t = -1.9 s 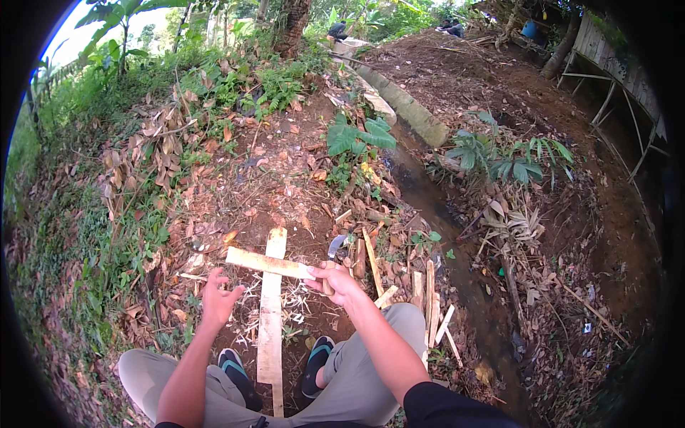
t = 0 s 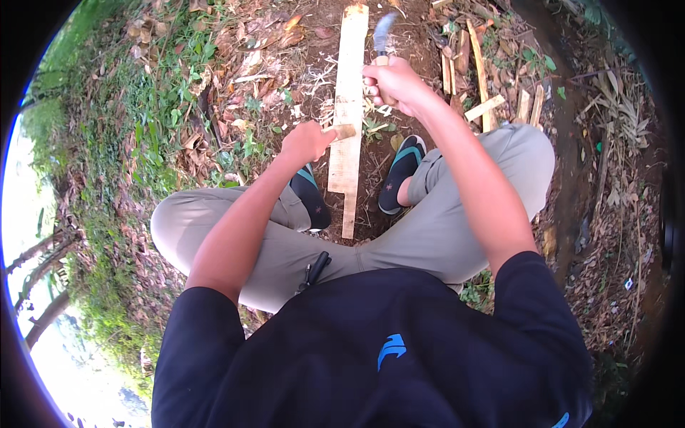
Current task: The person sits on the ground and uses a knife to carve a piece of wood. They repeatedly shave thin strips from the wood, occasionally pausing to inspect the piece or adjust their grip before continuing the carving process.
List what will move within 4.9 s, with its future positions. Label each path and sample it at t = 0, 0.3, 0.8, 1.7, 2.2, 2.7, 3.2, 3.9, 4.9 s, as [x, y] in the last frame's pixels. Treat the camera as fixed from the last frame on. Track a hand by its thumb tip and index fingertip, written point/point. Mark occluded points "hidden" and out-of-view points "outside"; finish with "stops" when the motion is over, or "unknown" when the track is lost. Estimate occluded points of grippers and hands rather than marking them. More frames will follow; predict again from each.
short flat piece of wood: [338, 133] [342, 130] [342, 131] [351, 131] [337, 130] [338, 129] [334, 126] [332, 120] [324, 104]
curved-blade knife: [382, 48] [354, 107] [361, 136] [367, 135] [363, 119] [352, 137] [341, 130] [351, 111] [362, 88]
left hand: [332, 133]/[318, 148] [331, 127]/[314, 132] [335, 129]/[319, 130] [355, 137]/[339, 135] [333, 130]/[318, 128] [332, 131]/[319, 128] [331, 127]/[315, 125] [324, 114]/[312, 113] [286, 65]/[288, 77]
right hand: [364, 71]/[367, 77] [369, 122]/[372, 121] [374, 160]/[375, 153] [380, 158]/[379, 155] [380, 147]/[380, 146] [366, 161]/[367, 160] [352, 160]/[355, 155] [360, 134]/[362, 138] [347, 127]/[363, 113]

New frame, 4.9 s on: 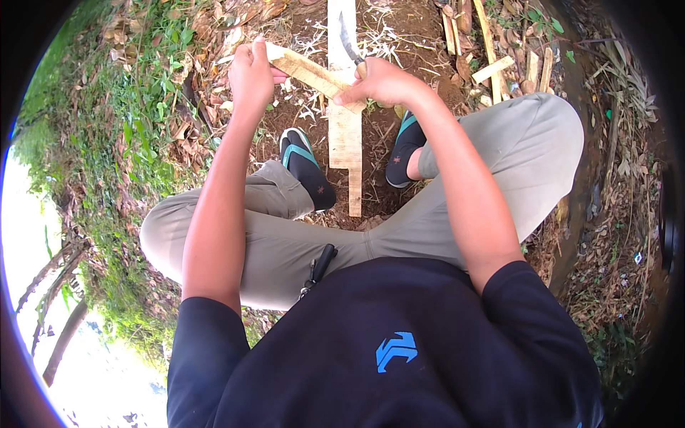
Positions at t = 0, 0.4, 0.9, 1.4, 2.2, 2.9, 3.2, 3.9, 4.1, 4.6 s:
short flat piece of wood: [312, 76] [316, 56] [314, 71] [328, 116] [334, 115] [336, 111] [336, 115] [332, 122] stops
curved-blade knife: [354, 53] [357, 42] [360, 43] [352, 119] [349, 124] [344, 116] [348, 110] [363, 109] [351, 130] [347, 124]
left hand: [261, 39]/[267, 52] [292, 47]/[296, 60] [307, 77]/[314, 94] [317, 104]/[317, 125] [335, 123]/[318, 137] [332, 119]/[319, 135] [342, 124]/[322, 138] [328, 127]/[319, 142] [327, 128]/[318, 141] [325, 120]/[316, 133]
right hand: [341, 99]/[359, 81] [335, 88]/[356, 67] [337, 77]/[363, 73] [373, 142]/[371, 136] [367, 153]/[370, 140] [361, 155]/[364, 130] [364, 146]/[367, 126] [377, 139]/[376, 132] [373, 154]/[371, 149] [364, 159]/[365, 143]

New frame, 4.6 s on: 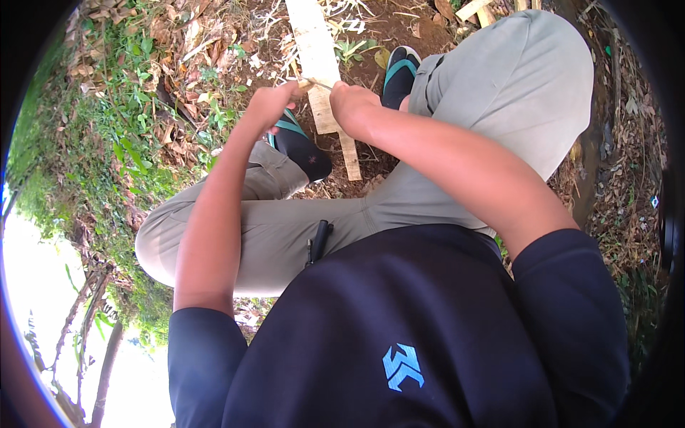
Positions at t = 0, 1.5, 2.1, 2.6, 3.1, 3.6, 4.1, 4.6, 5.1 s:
short flat piece of wood: [303, 85] [300, 91] [310, 84] [308, 96] stops
curved-blade knife: [324, 86] [325, 90] [337, 87] [336, 96] [328, 92] [332, 80] [326, 93] [339, 80] [333, 90]
left hand: [297, 88]/[292, 103] [309, 99]/[292, 115] [305, 90]/[292, 114] [317, 102]/[302, 121] [319, 109]/[302, 123] [318, 108]/[298, 123] [314, 108]/[296, 124] [313, 106]/[295, 124] [317, 113]/[299, 123]
right hand: [350, 119]/[349, 101] [353, 124]/[353, 108] [358, 115]/[360, 104] [371, 126]/[366, 113] [356, 120]/[353, 106] [358, 103]/[354, 99] [360, 123]/[356, 109] [366, 101]/[363, 95] [369, 112]/[364, 106]

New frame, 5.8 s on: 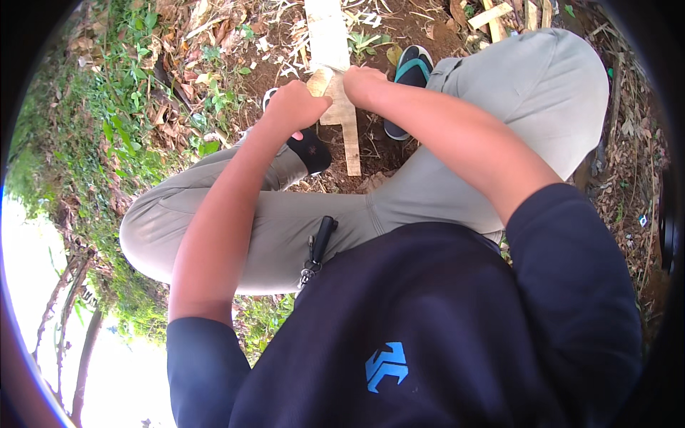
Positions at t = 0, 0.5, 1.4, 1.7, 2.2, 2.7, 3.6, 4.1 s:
short flat piece of wood: [318, 83] [318, 82] [298, 62] outside outside [304, 56] [306, 84] [309, 87]
curved-blade knife: [337, 71] [343, 79] outside outside outside [352, 29] [337, 62] [333, 71]
left hand: [325, 96]/[303, 108] [329, 97]/[305, 112] [305, 80]/[287, 82] [279, 3]/outside [327, 33]/[308, 9] [302, 78]/[287, 62] [306, 99]/[284, 103] [312, 98]/[292, 104]
right hand: [362, 93]/[359, 83] [381, 105]/[377, 98] [364, 14]/[374, 16] outside outside [351, 26]/[365, 33] [373, 66]/[367, 65] [371, 89]/[364, 89]

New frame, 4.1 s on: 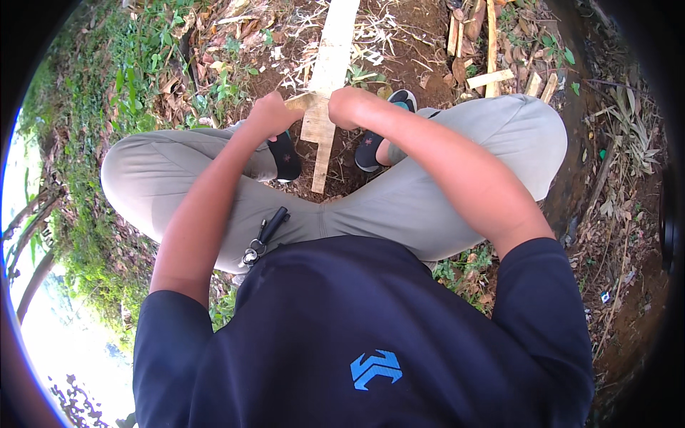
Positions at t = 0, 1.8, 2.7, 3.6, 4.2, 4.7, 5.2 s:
curved-blade knife: [323, 95] [331, 105] [326, 102] [320, 113] [321, 106] [314, 107] [323, 106]
left hand: [298, 113]/[280, 114] [312, 116]/[294, 126] [311, 117]/[289, 128] [305, 109]/[286, 125] [304, 108]/[288, 126] [295, 103]/[279, 121] [302, 99]/[285, 114]
right hand: [351, 119]/[346, 118] [346, 127]/[346, 123] [344, 135]/[343, 125] [334, 152]/[335, 146] [341, 142]/[338, 138] [327, 144]/[329, 134] [333, 131]/[334, 128]

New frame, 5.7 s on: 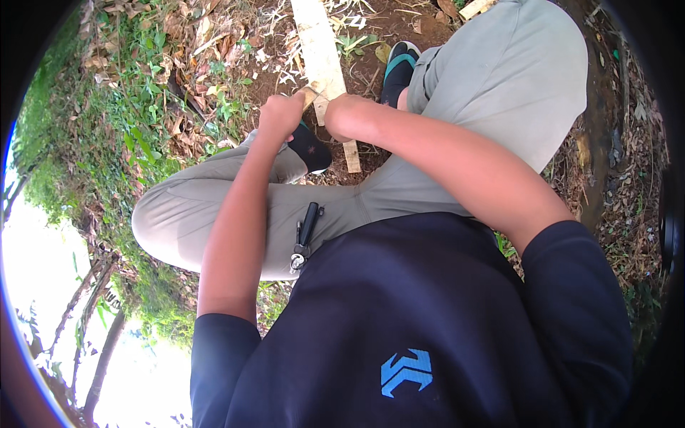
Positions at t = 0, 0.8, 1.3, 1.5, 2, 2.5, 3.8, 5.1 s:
short flat piece of wood: [307, 96] [304, 95] [293, 96] [305, 93] [301, 95] [308, 94] stops
curved-blade knife: [322, 96] [321, 95] [308, 91] [327, 85] [317, 94] [325, 90] [349, 70] [323, 89]
left hand: [302, 98]/[290, 115] [300, 98]/[289, 114] [285, 93]/[280, 115] [293, 93]/[286, 110] [292, 100]/[289, 109] [297, 95]/[291, 116] [303, 96]/[291, 112] [297, 93]/[289, 114]
right hand: [350, 132]/[350, 128] [353, 127]/[352, 122] [326, 125]/[330, 110] [333, 112]/[333, 105] [338, 129]/[335, 122] [341, 114]/[340, 110] [371, 85]/[373, 82] [345, 113]/[344, 105]

